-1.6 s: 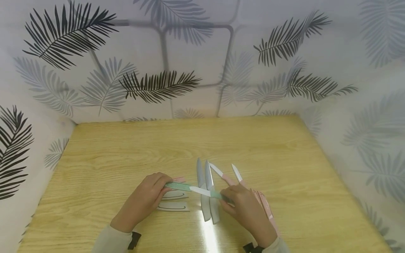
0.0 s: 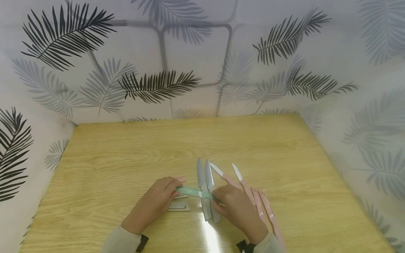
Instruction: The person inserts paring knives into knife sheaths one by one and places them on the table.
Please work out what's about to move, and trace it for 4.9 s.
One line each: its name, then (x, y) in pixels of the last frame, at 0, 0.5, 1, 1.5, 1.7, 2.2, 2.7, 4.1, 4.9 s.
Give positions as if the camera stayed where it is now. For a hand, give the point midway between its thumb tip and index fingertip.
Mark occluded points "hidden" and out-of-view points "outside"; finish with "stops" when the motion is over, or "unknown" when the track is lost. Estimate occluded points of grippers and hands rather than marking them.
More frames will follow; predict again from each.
green-handled paring knife: (208, 196) (207, 197) (208, 199) (231, 195) (253, 198) (287, 217) (286, 223) (284, 223) (282, 220)
green knife sheath: (187, 191) (188, 192) (190, 194) (215, 183) (239, 182) (277, 195) (276, 202) stops
left hand: (185, 186) (185, 187) (186, 187) (177, 180) (173, 180) (172, 181) (172, 181) (166, 178) (165, 179)
right hand: (214, 193) (214, 195) (214, 196) (234, 193) (252, 198) (281, 214) (281, 221) (284, 213) (280, 209)

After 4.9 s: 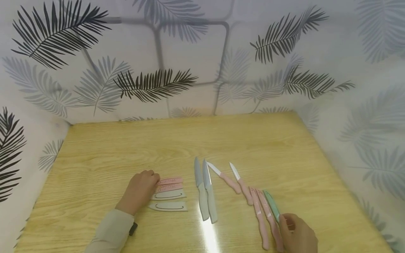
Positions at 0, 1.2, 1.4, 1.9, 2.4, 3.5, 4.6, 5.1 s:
pink knife sheath: (170, 181) (171, 178) (174, 178) (169, 180) (167, 190) stops
left hand: (163, 179) (167, 175) (171, 175) (167, 178) (163, 184) stops
right hand: (277, 208) (267, 205) (264, 204) (252, 195) (239, 183) (226, 179) stops

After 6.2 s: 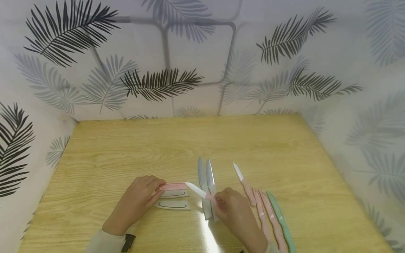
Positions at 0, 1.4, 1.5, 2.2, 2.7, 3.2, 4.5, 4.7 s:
pink-handled paring knife: (210, 198) (211, 201) (211, 201) (207, 201) (205, 200) (205, 201) (233, 195) (253, 199)
pink knife sheath: (173, 186) (174, 190) (174, 190) (180, 193) (185, 195) (186, 196) (217, 181) (240, 181)
left hand: (169, 183) (171, 183) (171, 183) (177, 185) (181, 187) (182, 188) (169, 179) (169, 179)
right hand: (215, 196) (217, 201) (217, 200) (214, 199) (214, 200) (211, 199) (235, 196) (253, 200)

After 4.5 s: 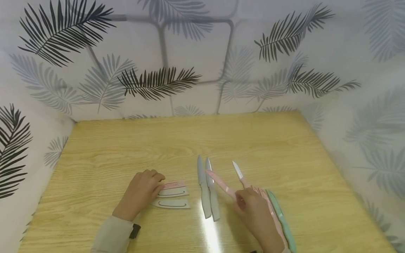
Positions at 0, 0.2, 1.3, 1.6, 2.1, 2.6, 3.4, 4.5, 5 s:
pink-handled paring knife: (232, 194) (252, 197) (294, 222) (294, 221) (292, 218) stops
pink knife sheath: (216, 180) (239, 180) (282, 200) stops
pink knife sheath: (173, 185) (173, 185) (173, 185) (173, 185) (173, 185) (173, 185) (180, 182) (183, 179) (179, 183)
left hand: (168, 179) (168, 178) (169, 179) (168, 179) (167, 179) (168, 181) (173, 180) (177, 179) (172, 182)
right hand: (235, 194) (252, 198) (289, 218) (288, 218) (293, 209) (285, 199) (262, 205) (254, 204) (244, 192)

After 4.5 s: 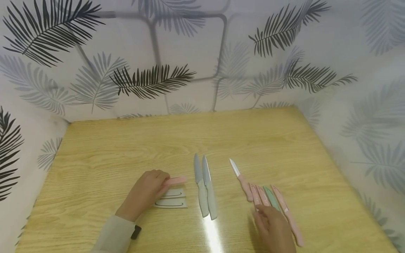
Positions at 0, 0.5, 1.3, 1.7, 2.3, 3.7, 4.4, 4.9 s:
pink-handled paring knife: (240, 178) (240, 178) (240, 178) (238, 180) (235, 182) (217, 194) (210, 199) (210, 201)
pink knife sheath: (175, 181) (170, 184) (168, 187) (167, 187) (169, 186) stops
left hand: (173, 178) (168, 181) (166, 185) (165, 185) (167, 184) stops
right hand: (251, 202) (241, 190) (238, 172) (236, 178) (233, 179) (216, 189) (210, 194) (209, 197)

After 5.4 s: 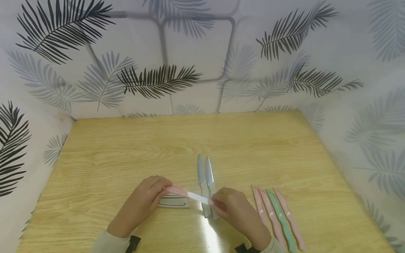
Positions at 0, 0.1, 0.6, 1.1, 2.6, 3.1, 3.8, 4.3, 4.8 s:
pink-handled paring knife: (212, 202) (211, 202) (209, 203) (205, 203) (207, 201) (228, 201) (304, 218) stops
pink knife sheath: (176, 190) (177, 191) (180, 193) (186, 197) (190, 193) (211, 189) (291, 198) stops
left hand: (175, 183) (176, 184) (178, 187) (183, 189) (174, 182) (169, 184) stops
right hand: (211, 198) (211, 198) (209, 198) (207, 200) (209, 197) (226, 195) (296, 211) stops

